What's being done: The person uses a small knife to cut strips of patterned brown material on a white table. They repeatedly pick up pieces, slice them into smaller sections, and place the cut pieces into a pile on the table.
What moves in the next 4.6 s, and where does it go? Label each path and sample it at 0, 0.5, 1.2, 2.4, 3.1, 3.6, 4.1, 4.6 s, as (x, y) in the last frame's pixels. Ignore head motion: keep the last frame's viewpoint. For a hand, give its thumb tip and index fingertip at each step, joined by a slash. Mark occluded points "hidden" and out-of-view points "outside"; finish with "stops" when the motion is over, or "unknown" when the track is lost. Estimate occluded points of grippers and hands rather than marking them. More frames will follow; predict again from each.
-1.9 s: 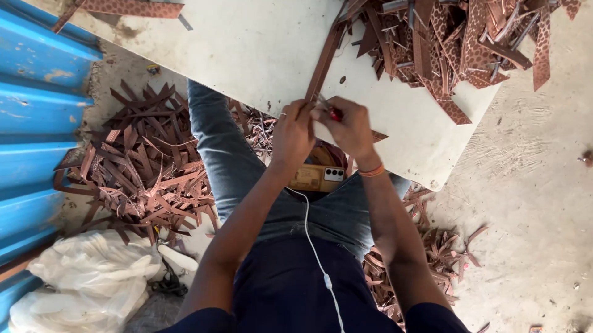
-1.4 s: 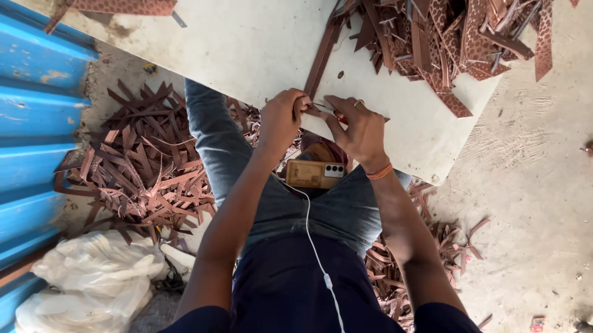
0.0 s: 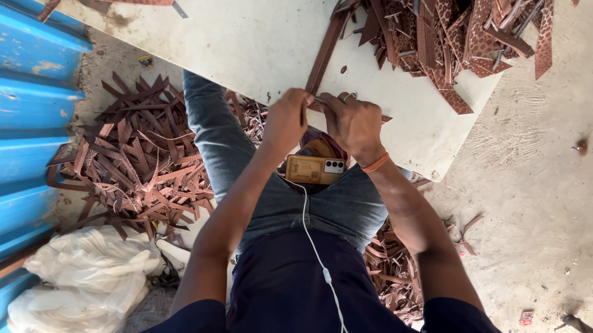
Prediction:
small red-handled snips: (322, 101) (328, 111) (324, 109) (324, 107) (317, 107) (324, 112) (321, 109) (319, 104)
left hand: (307, 99)/(306, 99) (300, 99)/(302, 102) (306, 100)/(305, 104) (293, 101)/(297, 101) (288, 87)/(292, 97) (313, 103)/(298, 97) (301, 99)/(296, 102) (301, 101)/(296, 103)

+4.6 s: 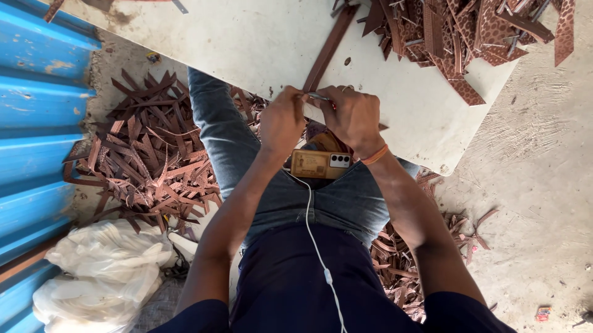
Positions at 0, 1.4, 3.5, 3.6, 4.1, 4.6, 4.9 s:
small red-handled snips: (320, 97) (317, 100) (352, 118) (386, 117) (405, 105) stops
brown V-shaped strap: (315, 77) (312, 81) (148, 160) (148, 160) hidden hidden hidden
left hand: (302, 94)/(297, 97) (292, 95)/(289, 95) (295, 146)/(299, 145) (312, 130)/(313, 130) outside outside (414, 18)/(431, 9)
right hand: (318, 98)/(321, 95) (321, 103)/(328, 99) (347, 114)/(337, 97) (382, 106)/(371, 95) (400, 103)/(385, 99) stops

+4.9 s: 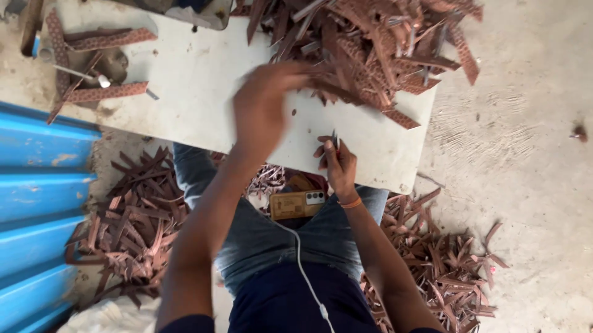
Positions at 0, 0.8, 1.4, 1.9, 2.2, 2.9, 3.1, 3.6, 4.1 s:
small red-handled snips: (335, 142) (294, 164) (298, 162) (305, 147) (287, 127) (284, 148) (285, 147) (287, 146) (291, 155)
brown V-shaped strap: (320, 81) (258, 119) (251, 134) (269, 127) (271, 130) (267, 139) (269, 139) (272, 140) (276, 150)
left hand: (290, 80)/(300, 71) (245, 144)/(253, 132) (218, 150)/(219, 144) (268, 149)/(266, 145) (265, 151)/(263, 145) (231, 148)/(239, 147) (159, 171)/(180, 167) (229, 188)/(230, 187) (253, 181)/(248, 182)
right hand: (328, 141)/(319, 139) (298, 167)/(290, 153) (303, 166)/(298, 156) (289, 149)/(301, 141) (275, 128)/(285, 131) (273, 150)/(281, 144) (276, 150)/(286, 144) (276, 151)/(286, 142) (283, 159)/(287, 151)

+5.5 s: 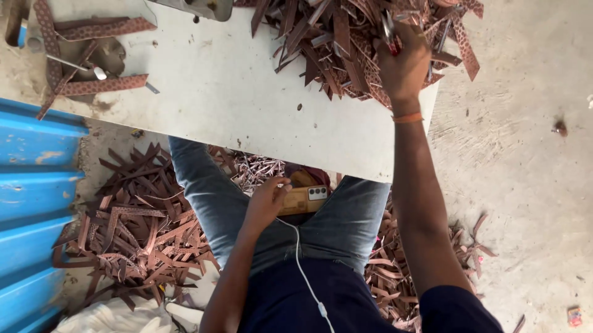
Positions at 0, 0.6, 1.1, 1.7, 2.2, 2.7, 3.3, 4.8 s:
small red-handled snips: (391, 37) (305, 153) (302, 124) (297, 133) (301, 134) (279, 139) (271, 134) (274, 134)
left hand: (289, 187)/(286, 181) (295, 183)/(294, 175) (273, 141)/(271, 138) (269, 137)/(267, 129) (264, 131)/(264, 134) (263, 134)/(265, 136) (262, 137)/(265, 134) (269, 150)/(268, 141)
right hand: (387, 37)/(393, 29) (306, 153)/(296, 139) (305, 122)/(295, 107) (279, 137)/(279, 131) (288, 138)/(292, 122) (281, 141)/(279, 130) (273, 137)/(273, 130) (278, 135)/(277, 130)

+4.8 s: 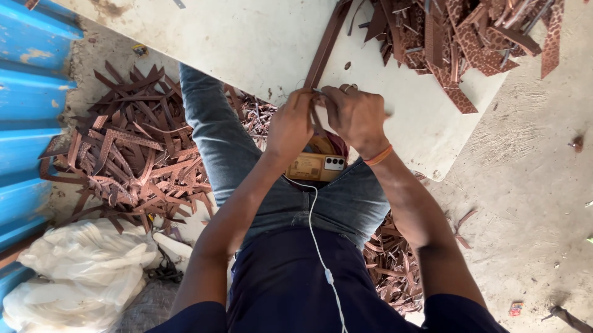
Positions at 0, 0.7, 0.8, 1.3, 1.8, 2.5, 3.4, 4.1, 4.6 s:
left hand: (306, 110)/(308, 100) (305, 95)/(306, 92) (301, 94)/(306, 95) (300, 93)/(301, 94) (305, 96)/(306, 98) (299, 103)/(299, 99) (291, 95)/(293, 101) stops
right hand: (325, 97)/(325, 91) (325, 100)/(326, 97) (326, 101)/(328, 101) (320, 101)/(326, 100) (323, 100)/(327, 99) (319, 101)/(322, 98) (321, 104)/(325, 103) (322, 108)/(326, 96) (316, 105)/(319, 99)

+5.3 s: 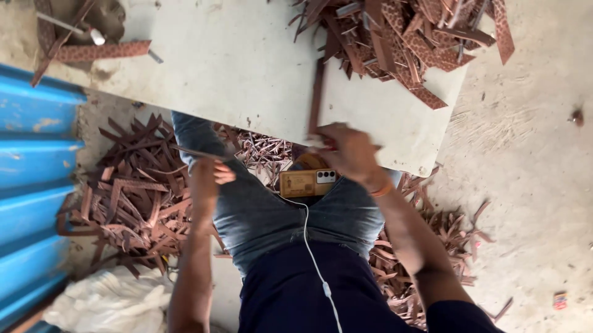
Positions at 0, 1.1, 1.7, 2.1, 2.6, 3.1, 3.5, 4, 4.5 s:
small red-handled snips: (324, 144) (374, 118) (382, 116) (390, 115) (387, 116) (343, 138) (303, 110) (305, 113) (295, 123)
brown V-shaped strap: hidden outside (308, 59) (312, 59) (264, 99) (267, 97) (272, 95) (277, 95) (279, 98)
left hand: (211, 158)/(224, 165) (333, 8)/outside (296, 73)/(298, 63) (309, 78)/(313, 41) (248, 108)/(244, 103) (267, 118)/(263, 106) (274, 118)/(269, 108) (274, 116)/(272, 115) (272, 114)/(271, 109)
right hand: (313, 152)/(313, 137) (367, 111)/(351, 110) (371, 111)/(355, 110) (382, 111)/(364, 110) (382, 111)/(361, 110) (339, 128)/(332, 128) (304, 112)/(296, 100) (284, 119)/(284, 115) (296, 120)/(295, 110)

